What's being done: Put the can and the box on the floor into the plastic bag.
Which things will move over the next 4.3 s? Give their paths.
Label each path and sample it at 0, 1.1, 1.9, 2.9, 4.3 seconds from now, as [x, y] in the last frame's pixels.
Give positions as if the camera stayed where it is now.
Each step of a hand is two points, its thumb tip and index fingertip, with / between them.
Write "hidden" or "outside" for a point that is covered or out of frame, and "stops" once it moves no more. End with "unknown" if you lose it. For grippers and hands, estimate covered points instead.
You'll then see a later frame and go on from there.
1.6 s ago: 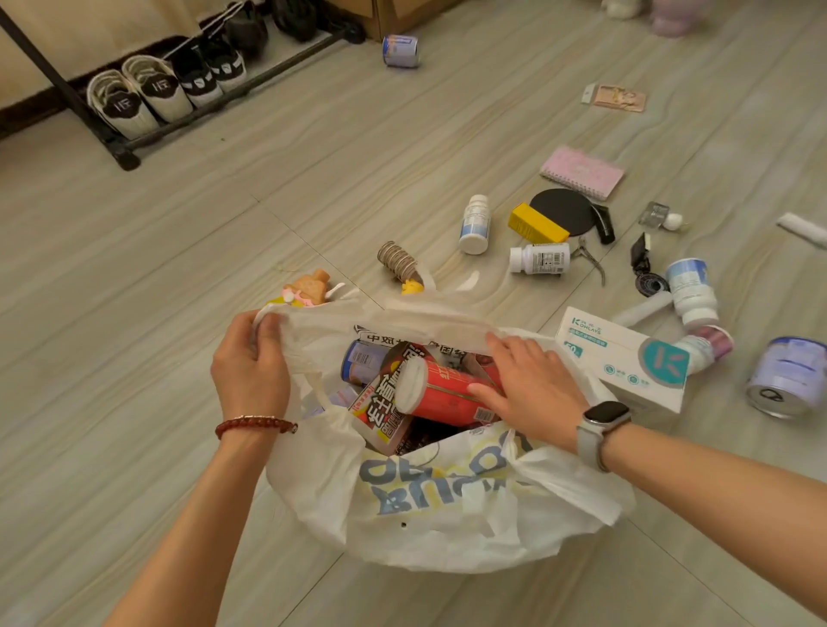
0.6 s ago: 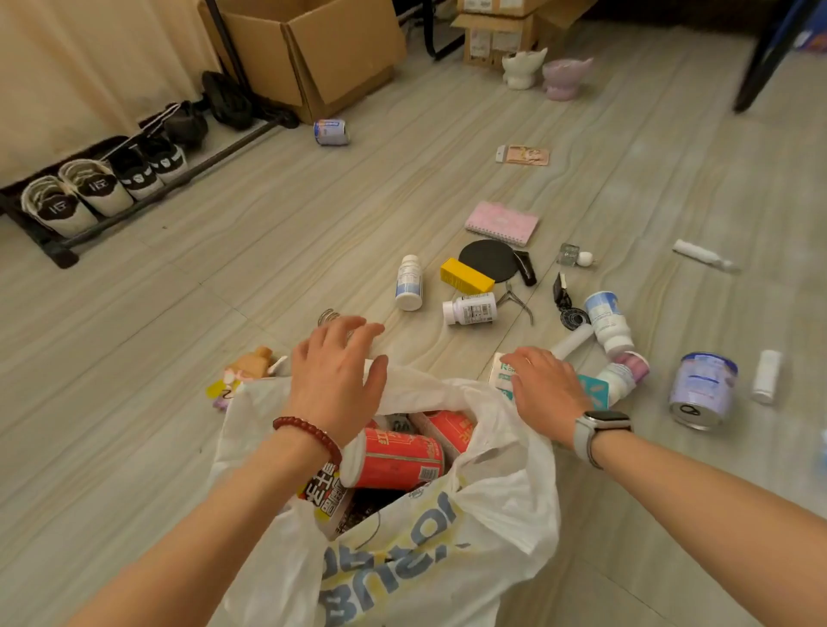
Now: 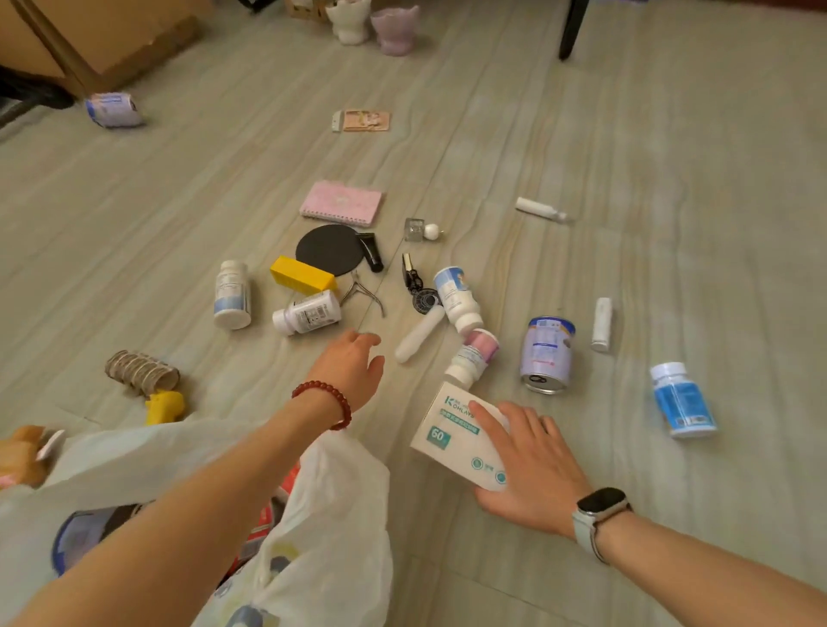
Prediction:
white printed plastic bag: [246, 537] [215, 595] [190, 594] [160, 527] [185, 527]
white and teal box: [472, 440] [419, 427] [9, 582] [77, 469] [77, 469]
translucent white stick: [420, 332] [136, 525] hidden hidden hidden
left hand: [380, 351]/[377, 333] [121, 555]/[123, 508] outside outside outside/[86, 605]
right hand: [473, 496]/[477, 416] [400, 441]/[421, 351] outside [208, 310]/[217, 324] [277, 512]/[262, 471]

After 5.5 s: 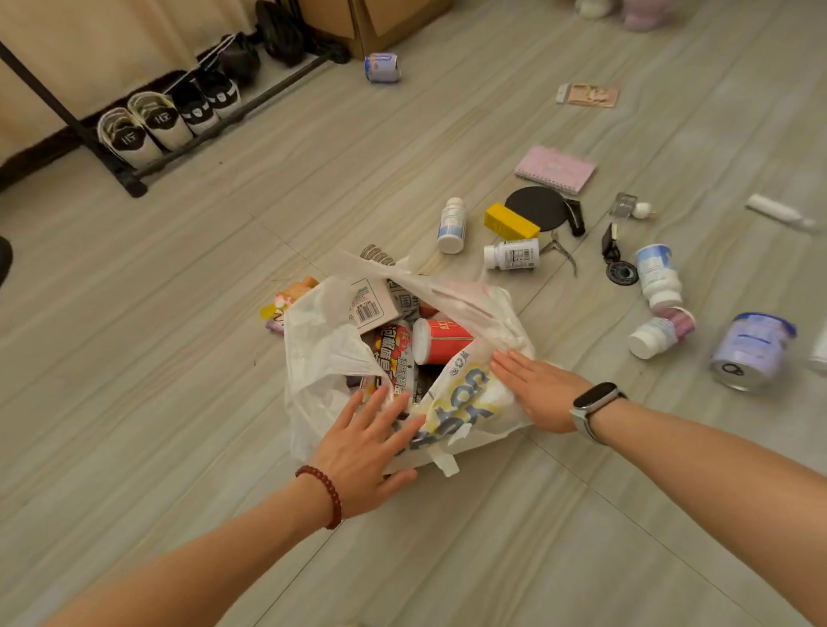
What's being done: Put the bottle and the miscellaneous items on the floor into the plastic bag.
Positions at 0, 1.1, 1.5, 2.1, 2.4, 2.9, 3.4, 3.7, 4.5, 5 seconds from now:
white printed plastic bag: [403, 368] [405, 366] [405, 366] [405, 366] [407, 385] [403, 380] [412, 376] [409, 368] stops
purple drink can: [752, 350] [759, 339] [663, 285] [400, 296] [407, 291] [418, 299] [426, 300] hidden hidden hidden
white bottle with pink label: [662, 332] [667, 327] [531, 305] [379, 339] [383, 329] stops
white bottle with light blue picture label: [659, 277] [659, 277] [659, 277] [659, 277] [659, 277] [659, 277] [659, 277] [659, 277] [668, 268] [706, 304]
left hand: [413, 455]/[402, 422] [669, 343]/[642, 327] [537, 325]/[517, 290] [376, 349]/[363, 327] [354, 348]/[337, 357] [358, 346]/[355, 350] [389, 331]/[385, 314] [462, 275]/[458, 260] [692, 288]/[635, 265] [693, 316]/[677, 285]
right hand: [521, 393]/[489, 354] [725, 350]/[759, 360] [658, 298]/[649, 304] [402, 315]/[423, 280] [428, 332]/[432, 293] [441, 315]/[434, 285] [486, 256]/[487, 253] [538, 261]/[529, 250] outside outside

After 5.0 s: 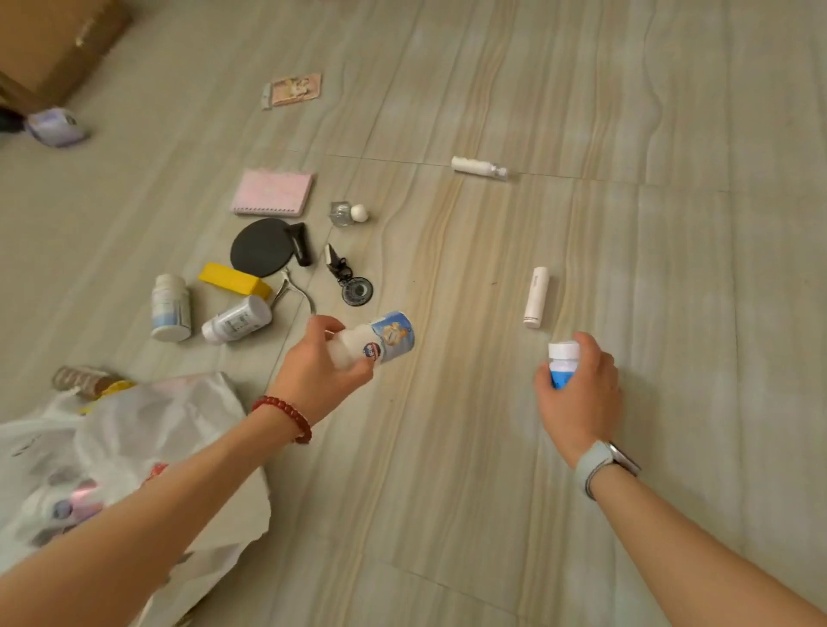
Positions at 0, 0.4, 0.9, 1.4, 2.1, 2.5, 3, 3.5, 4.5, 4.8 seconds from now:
white printed plastic bag: [129, 478] [129, 478] [129, 478] [129, 478] [129, 478] [129, 478] [129, 478] [129, 478] [142, 514] [146, 513]
white bottle with light blue picture label: [372, 340] [30, 435] [53, 526] [89, 518] hidden hidden hidden [92, 540] stops
bright blue bottle with white cap: [565, 368] [253, 436] [37, 512] [52, 492] hidden hidden [81, 489] stops
black device with suction mount: [348, 275] [348, 275] [348, 275] [348, 275] [348, 275] [342, 276] [266, 298] outside [32, 457] [32, 457]
short white tube: [536, 297] [536, 297] [536, 297] [536, 297] [503, 289] [486, 284] [357, 286] [53, 394] hidden hidden
left hand: [369, 355]/[346, 326] [24, 441]/outside [4, 520]/outside [25, 503]/[10, 476] [356, 303]/[332, 280] [346, 256]/[319, 266] [257, 272]/[261, 275] outside outside outside
right hand: [548, 365]/[574, 338] [217, 433]/[242, 368] outside/[25, 464] [51, 488]/[35, 462] [495, 285]/[524, 261] [493, 306]/[480, 272] [352, 293]/[352, 256] [35, 387]/[18, 352] [109, 423]/[126, 406] [123, 401]/[126, 391]

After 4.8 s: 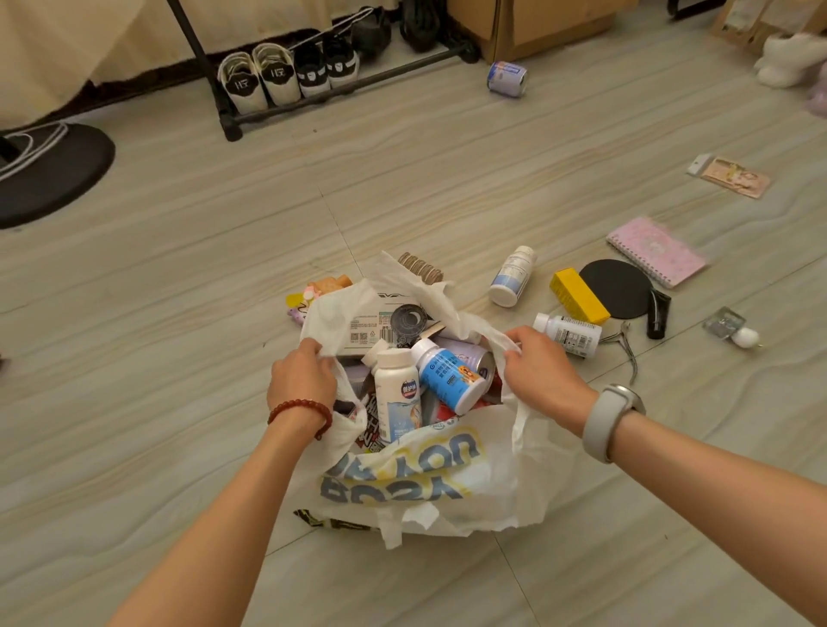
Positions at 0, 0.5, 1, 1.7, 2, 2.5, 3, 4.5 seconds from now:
white printed plastic bag: [413, 420] [393, 410] [396, 420] [358, 436] [378, 447] [376, 440] [372, 433] [377, 445]
small yellow toy: [431, 308] [431, 308] [431, 308] [431, 308] [431, 308] [431, 308] [431, 308] [428, 267]
white bottle with barcode label: [569, 335] [569, 335] [569, 335] [569, 335] [569, 335] [569, 335] [569, 335] [533, 284]
left hand: [321, 351]/[316, 348] [214, 234]/[241, 247] [182, 287]/[214, 304] [101, 319]/[130, 328] [240, 445]/[236, 442] [347, 496]/[341, 516] [407, 525]/[403, 512] [453, 263]/[428, 241]
right hand: [509, 348]/[501, 335] [536, 219]/[523, 239] [513, 222]/[499, 244] [409, 263]/[403, 271] [474, 367]/[445, 342] [484, 469]/[450, 448] [529, 510]/[482, 489] [515, 290]/[538, 260]

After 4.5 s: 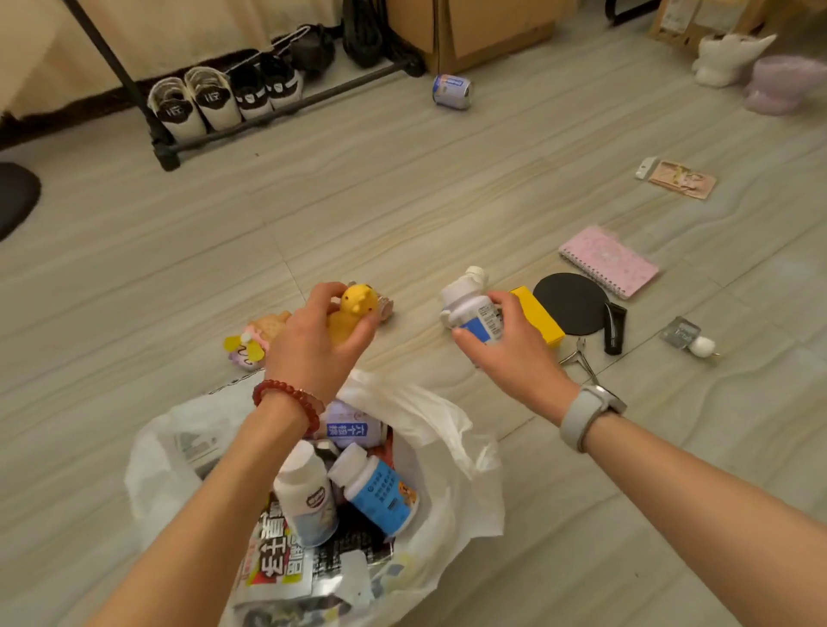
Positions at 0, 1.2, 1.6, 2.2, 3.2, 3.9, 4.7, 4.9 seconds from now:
white printed plastic bag: [323, 504] [323, 504] [323, 504] [323, 504] [323, 504] [346, 492] [307, 478] [325, 489]
small yellow toy: [351, 312] [173, 499] hidden hidden hidden [125, 557] stops
white bottle with barcode label: [473, 317] [253, 543] stops
brown striped roll: [381, 308] [381, 308] [381, 308] [376, 312] [227, 442] [238, 478] stops
white bottle with pale blue text label: [474, 277] [474, 277] [474, 277] [445, 292] [318, 409] [172, 454] [158, 483] [158, 483]
left hand: [377, 307]/[350, 282] [163, 470]/[154, 439] [331, 326]/[323, 294] [363, 320]/[378, 292] [244, 442]/[206, 425] [77, 404]/[97, 411] outside [65, 363]/[84, 365]
right hand: [450, 328]/[475, 292] [280, 485]/[270, 471] [445, 312]/[453, 297] [441, 306]/[466, 302] [329, 424]/[335, 377] [189, 459]/[195, 409] [315, 280]/[326, 293] [319, 315]/[328, 332]

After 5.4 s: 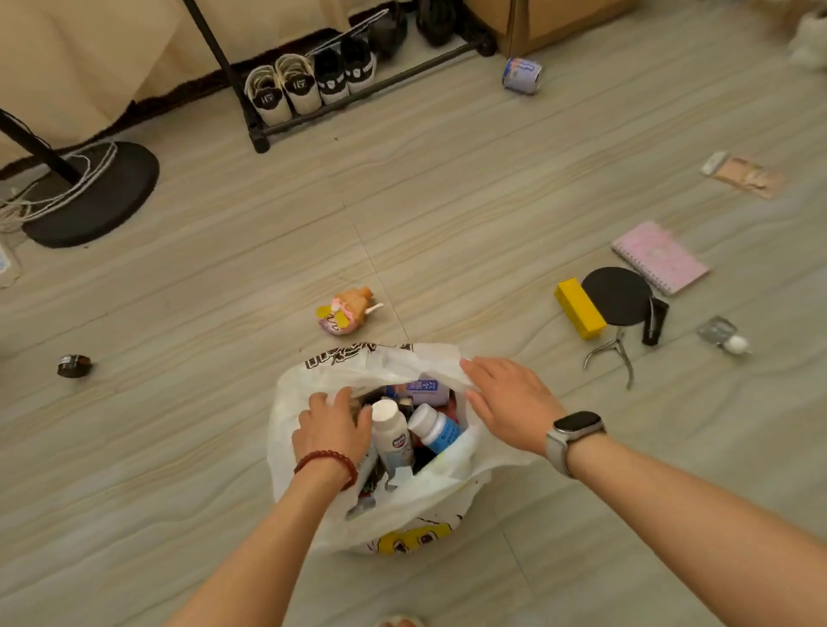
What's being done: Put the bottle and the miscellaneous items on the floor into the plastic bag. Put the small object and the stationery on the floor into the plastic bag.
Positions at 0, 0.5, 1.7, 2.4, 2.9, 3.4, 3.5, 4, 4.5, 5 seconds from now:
small glass bottle with round white cap: [724, 336] [724, 336] [724, 336] [790, 324] outside [550, 356] [472, 378] [365, 372] hidden hidden
slim white spray bottle: hidden outside outside outside outside [633, 218] [529, 265] [381, 321] hidden hidden

